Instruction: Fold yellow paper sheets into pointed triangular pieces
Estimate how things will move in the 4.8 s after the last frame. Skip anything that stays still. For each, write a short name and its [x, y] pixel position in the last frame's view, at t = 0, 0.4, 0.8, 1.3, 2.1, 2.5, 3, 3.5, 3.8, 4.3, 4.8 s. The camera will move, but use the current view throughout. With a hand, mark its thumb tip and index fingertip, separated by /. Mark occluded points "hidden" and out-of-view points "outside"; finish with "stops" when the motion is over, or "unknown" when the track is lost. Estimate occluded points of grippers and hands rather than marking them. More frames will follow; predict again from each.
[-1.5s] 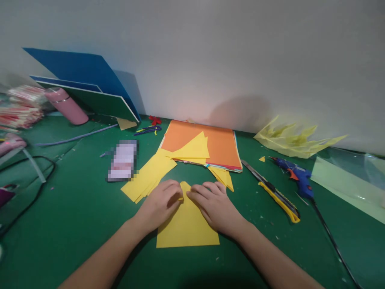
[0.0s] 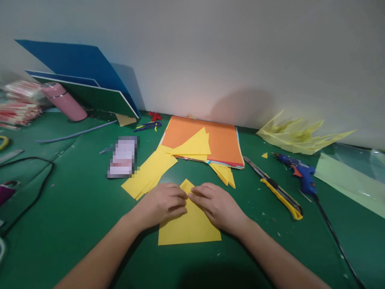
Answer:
left hand: [189, 206]/[187, 209] [186, 205]/[185, 208] [182, 199]/[185, 202] [180, 193]/[187, 196] [179, 195]/[185, 182] [177, 195]/[182, 191] [166, 203]/[163, 213] [185, 195]/[185, 202] [188, 196]/[187, 201] [189, 196]/[194, 194] [190, 198]/[198, 196]
right hand: [197, 200]/[187, 197] [198, 202]/[189, 201] [198, 202]/[186, 199] [196, 203]/[185, 200] [197, 203]/[185, 201] [197, 203]/[185, 200] [197, 203]/[185, 200] [191, 207]/[186, 202] [191, 204]/[194, 195] [202, 187]/[199, 179] [207, 185]/[200, 187]

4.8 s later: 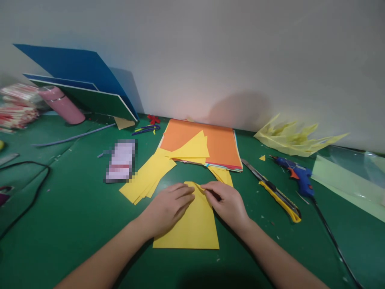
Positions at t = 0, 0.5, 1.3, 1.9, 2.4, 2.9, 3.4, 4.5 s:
left hand: [189, 202]/[197, 200] [187, 202]/[195, 192] [187, 201]/[196, 188] [187, 201]/[196, 191] [185, 201]/[193, 192] [185, 200]/[194, 189] [184, 201]/[198, 194] [182, 202]/[198, 195]
right hand: [207, 189]/[199, 190] [203, 193]/[198, 196] [204, 193]/[198, 194] [202, 197]/[197, 197] [203, 197]/[197, 196] [205, 199]/[199, 198] [211, 196]/[201, 197] [212, 198]/[202, 199]

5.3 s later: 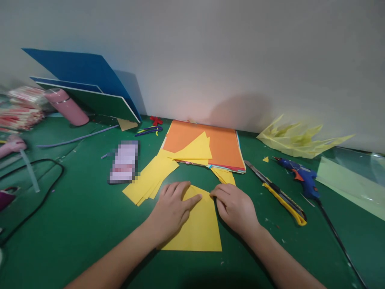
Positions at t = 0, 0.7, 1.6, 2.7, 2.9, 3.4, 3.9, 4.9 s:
left hand: [185, 204]/[201, 196] [189, 201]/[196, 190] [186, 201]/[194, 190] [187, 202]/[193, 196] [189, 201]/[195, 192] [188, 201]/[188, 184] [192, 210]/[187, 193] [174, 190]/[175, 186]
right hand: [219, 193]/[210, 197] [205, 195]/[198, 191] [206, 195]/[201, 187] [201, 198]/[193, 197] [201, 199]/[196, 199] [202, 203]/[192, 193] [201, 201]/[189, 184] [203, 205]/[188, 189]

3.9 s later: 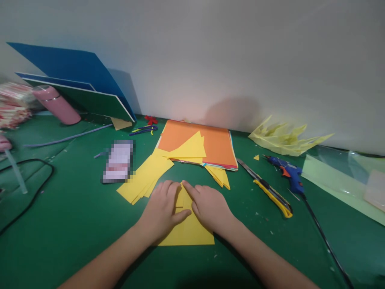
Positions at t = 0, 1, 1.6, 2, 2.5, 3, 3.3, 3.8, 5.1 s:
left hand: [187, 208]/[182, 191] [169, 188]/[170, 185] [171, 193]/[173, 199] [169, 194]/[174, 201] [167, 196]/[172, 203] [166, 195]/[170, 202] [166, 196]/[170, 203] [166, 197]/[170, 205] [166, 194]/[179, 187]

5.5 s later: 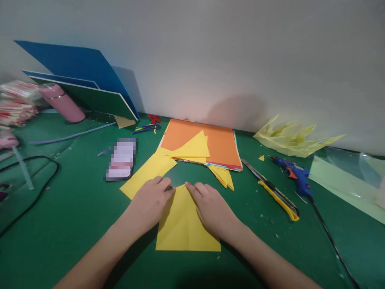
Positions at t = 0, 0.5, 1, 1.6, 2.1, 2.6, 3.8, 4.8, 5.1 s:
yellow square paper sheet: [187, 219] [188, 220] [187, 220] [199, 215] [194, 199] [190, 196] [187, 199] [187, 201] [184, 203]
left hand: [166, 193]/[172, 194] [163, 185]/[163, 188] [187, 203]/[182, 205] [186, 204]/[180, 209] [183, 216]/[181, 223] [185, 214]/[183, 220] [191, 234]/[196, 216] [189, 230]/[187, 204] [189, 230]/[189, 191]
right hand: [201, 201]/[186, 184] [201, 201]/[186, 184] [203, 201]/[189, 190] [189, 205]/[178, 194] [192, 211]/[176, 201] [191, 204]/[187, 193] [210, 179]/[208, 183] [205, 186]/[202, 181] [195, 196]/[190, 195]

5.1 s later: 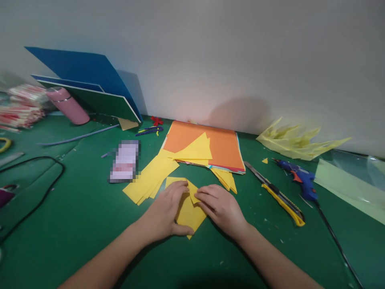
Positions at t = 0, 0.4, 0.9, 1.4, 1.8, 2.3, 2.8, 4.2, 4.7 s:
left hand: [191, 234]/[192, 194] [192, 235]/[192, 191] [192, 234]/[191, 191] [193, 234]/[191, 190] [194, 234]/[194, 189] [193, 235]/[193, 192] [193, 234]/[194, 193] [191, 236]/[191, 201] [192, 235]/[188, 203]

